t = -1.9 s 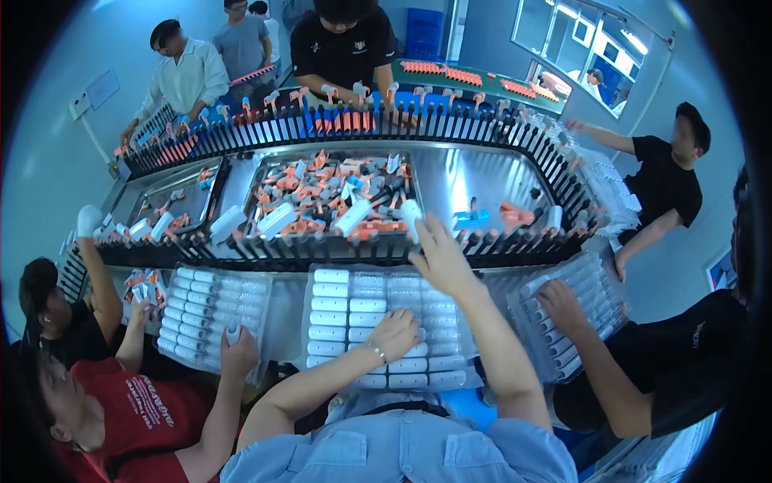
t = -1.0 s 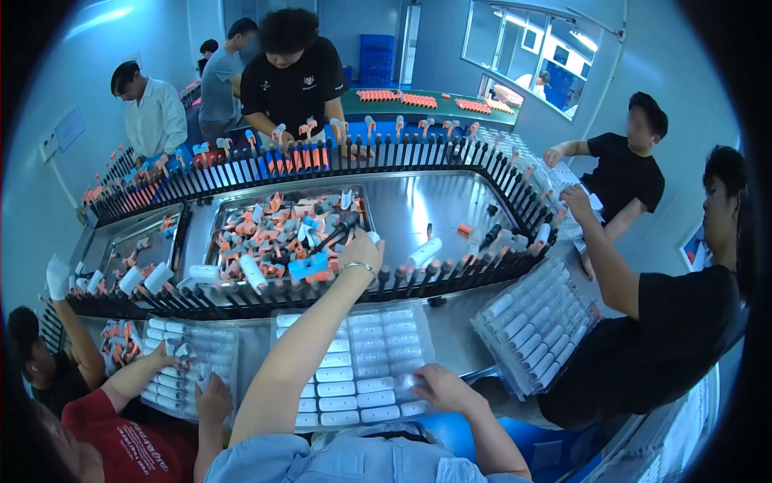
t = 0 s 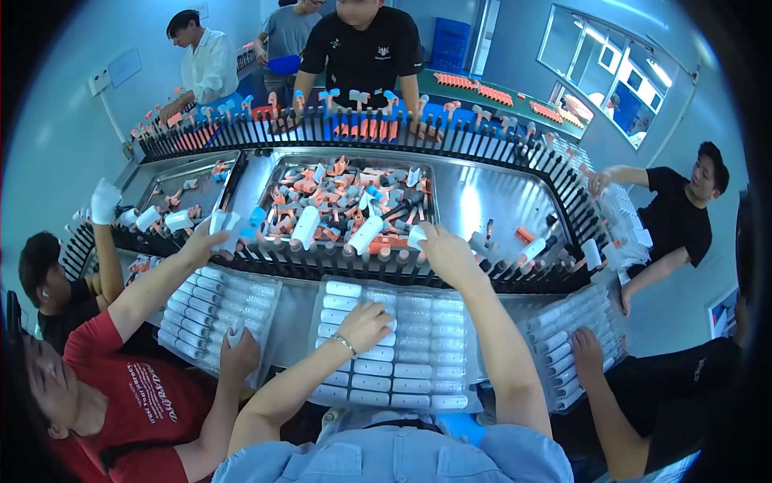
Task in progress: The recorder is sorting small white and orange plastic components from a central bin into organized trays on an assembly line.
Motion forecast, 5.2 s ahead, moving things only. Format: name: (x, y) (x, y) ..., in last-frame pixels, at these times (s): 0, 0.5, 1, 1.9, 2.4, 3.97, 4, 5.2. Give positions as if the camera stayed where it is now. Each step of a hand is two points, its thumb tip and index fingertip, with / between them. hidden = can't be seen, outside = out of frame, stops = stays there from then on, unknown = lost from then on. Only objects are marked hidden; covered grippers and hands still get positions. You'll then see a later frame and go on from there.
white plastic shell: (419, 237) (365, 235) (365, 235) hidden hidden hidden hidden hidden
white plastic shell: (386, 324) (387, 294) (370, 223) (302, 233) (302, 233) hidden hidden hidden
white plastic shell: hidden hidden (408, 368) (531, 239) (476, 239) hidden hidden hidden
white plastic shell: hidden hidden (377, 336) (385, 338) (389, 314) (470, 238) (463, 233) (291, 228)
white plastic shell: hidden hidden hidden hidden hidden (447, 343) (452, 334) (469, 239)
left hand: (390, 327)/(391, 321) (388, 304)/(379, 292) (377, 237)/(365, 215) (389, 345)/(386, 334) (393, 316)/(383, 305) (468, 244)/(461, 229) (464, 243)/(454, 230) (389, 359)/(392, 342)
right hand: (422, 243)/(427, 227) (399, 301)/(402, 272) (413, 375)/(416, 365) (528, 245)/(533, 245) (437, 340)/(445, 327) (448, 354)/(451, 339) (461, 342)/(464, 327) (411, 353)/(412, 345)

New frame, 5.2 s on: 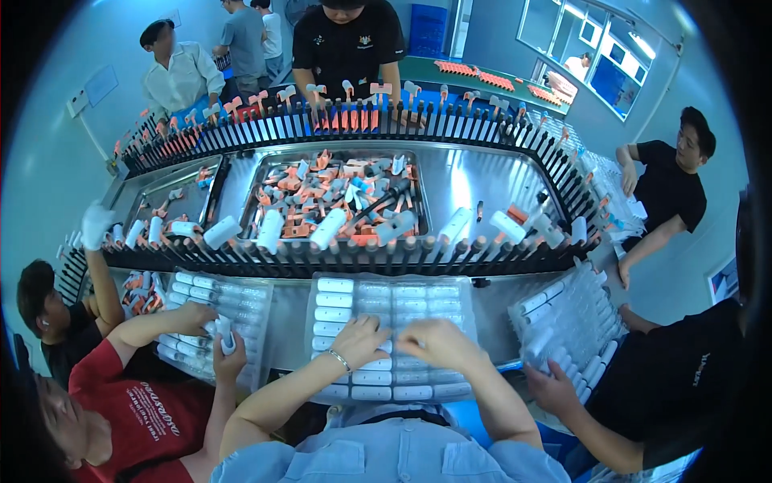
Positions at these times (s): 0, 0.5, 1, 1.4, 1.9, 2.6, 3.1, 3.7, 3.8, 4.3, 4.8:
white plastic shell: (380, 347) (386, 337) (447, 225) (407, 217) (337, 222) (293, 230) (293, 230) hidden hidden hidden hidden
white plastic shell: hidden (408, 391) (423, 375) (527, 248) (447, 225) (354, 227) (354, 227) hidden hidden hidden hidden
white plastic shell: hidden hidden hidden hidden (375, 361) (380, 361) (404, 222) (337, 216) (324, 222) (308, 228) (308, 228)
white plastic shell: hidden hidden hidden (454, 387) (454, 387) (453, 388) (449, 379) (445, 215) (440, 212) (436, 227) (436, 227)
white plastic shell: hidden hidden hidden hidden hidden hidden hidden hidden (345, 281) (343, 283) (415, 267)
left hand: (384, 353)/(385, 336) (393, 344)/(388, 330) (458, 242)/(459, 219) (418, 226)/(398, 214) (346, 229)/(331, 207) (385, 369)/(383, 356) (417, 216)/(391, 215) (348, 218)/(326, 210) (330, 237)/(309, 228) (347, 287)/(344, 276) (424, 271)/(410, 256)
right hand: (403, 347)/(404, 339) (418, 397)/(424, 387) (433, 386)/(439, 367) (525, 259)/(536, 247) (458, 236)/(450, 218) (450, 374)/(451, 368) (456, 389)/(460, 373) (450, 221)/(460, 197) (435, 223)/(446, 197) (369, 364)/(374, 356) (370, 376)/(375, 364)

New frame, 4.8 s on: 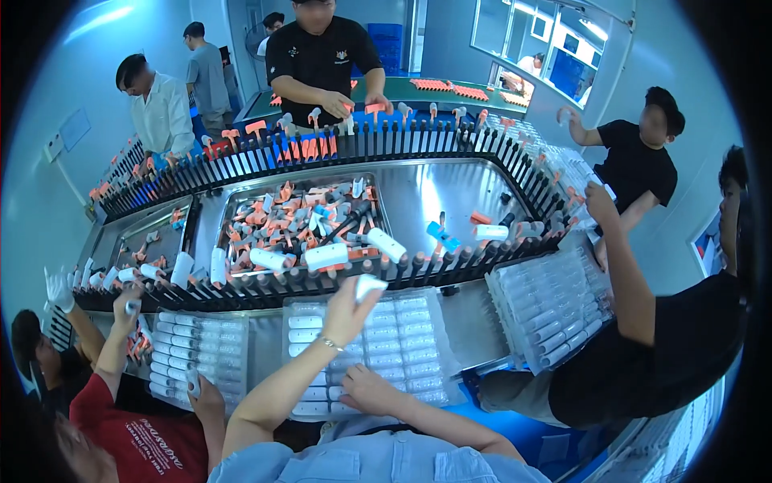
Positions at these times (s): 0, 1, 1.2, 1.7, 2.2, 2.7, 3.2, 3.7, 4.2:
white plastic shell: (369, 287) (319, 245) (293, 257) (293, 257) hidden hidden hidden hidden hidden
white plastic shell: (341, 394) (474, 220) (468, 222) hidden hidden hidden hidden hidden hidden
white plastic shell: hidden hidden hidden (299, 324) (316, 311) (331, 328) (306, 322) (311, 326) (428, 300)
white plastic shell: hidden (350, 408) (350, 408) (344, 410) (355, 384) (452, 220) (327, 250) stops
left hand: (377, 291)/(364, 277) (332, 258)/(310, 239) (305, 312)/(295, 299) (312, 334)/(310, 322) (316, 316)/(310, 307) (326, 327)/(321, 319) (303, 311)/(310, 312) (310, 318)/(313, 320) (425, 294)/(424, 284)
right hand: (344, 397)/(348, 385) (478, 221)/(488, 214) (450, 228)/(460, 211) (354, 405)/(353, 397) (360, 387)/(364, 367) (447, 231)/(457, 220) (362, 334)/(366, 318) (314, 411)/(313, 404) (371, 390)/(369, 364)

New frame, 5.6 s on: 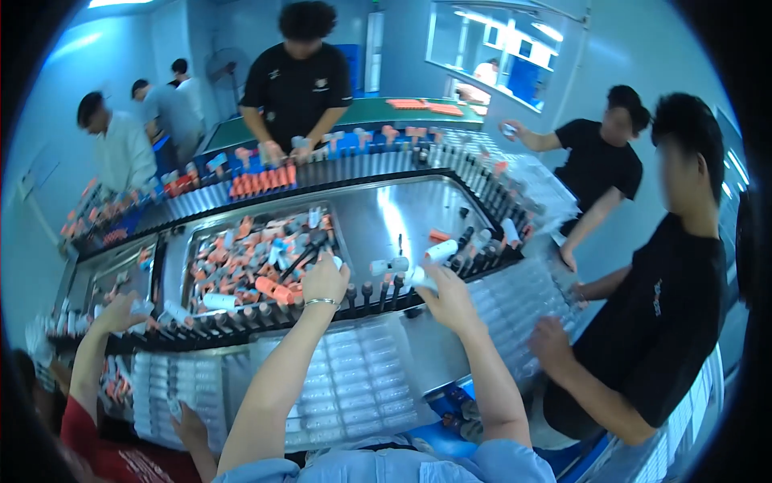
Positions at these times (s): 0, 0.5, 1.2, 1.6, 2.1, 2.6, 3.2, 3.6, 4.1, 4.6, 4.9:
white plastic shell: (334, 262) (268, 283) (199, 305) hidden hidden hidden hidden hidden hidden hidden hidden
white plastic shell: (422, 279) (325, 271) (247, 297) (180, 256) (159, 300) (167, 305) hidden hidden hidden hidden hidden
white plastic shell: hidden hidden hidden hidden hidden (195, 374) (272, 324) (328, 299) (255, 290) (203, 318) (203, 318)
white plastic shell: hidden hidden hidden hidden hidden hidden (290, 396) (292, 389) (262, 370) (292, 328) (350, 277)
left hand: (344, 265)/(328, 263) (276, 300)/(259, 287) (259, 305)/(266, 315) (226, 308)/(224, 308) (181, 319)/(174, 315) (274, 393)/(271, 389) (292, 405)/(288, 393) (292, 398)/(290, 382) (266, 372)/(251, 360) (305, 337)/(294, 312) (357, 288)/(351, 270)
right hand: (418, 292)/(421, 268) (323, 284)/(331, 267) (250, 305)/(238, 283) (181, 273)/(180, 252) (162, 314)/(157, 293) (287, 371)/(286, 363) (363, 317)/(361, 306) (371, 284)/(380, 278) (283, 288)/(289, 257) (279, 375)/(276, 363) (289, 377)/(284, 363)

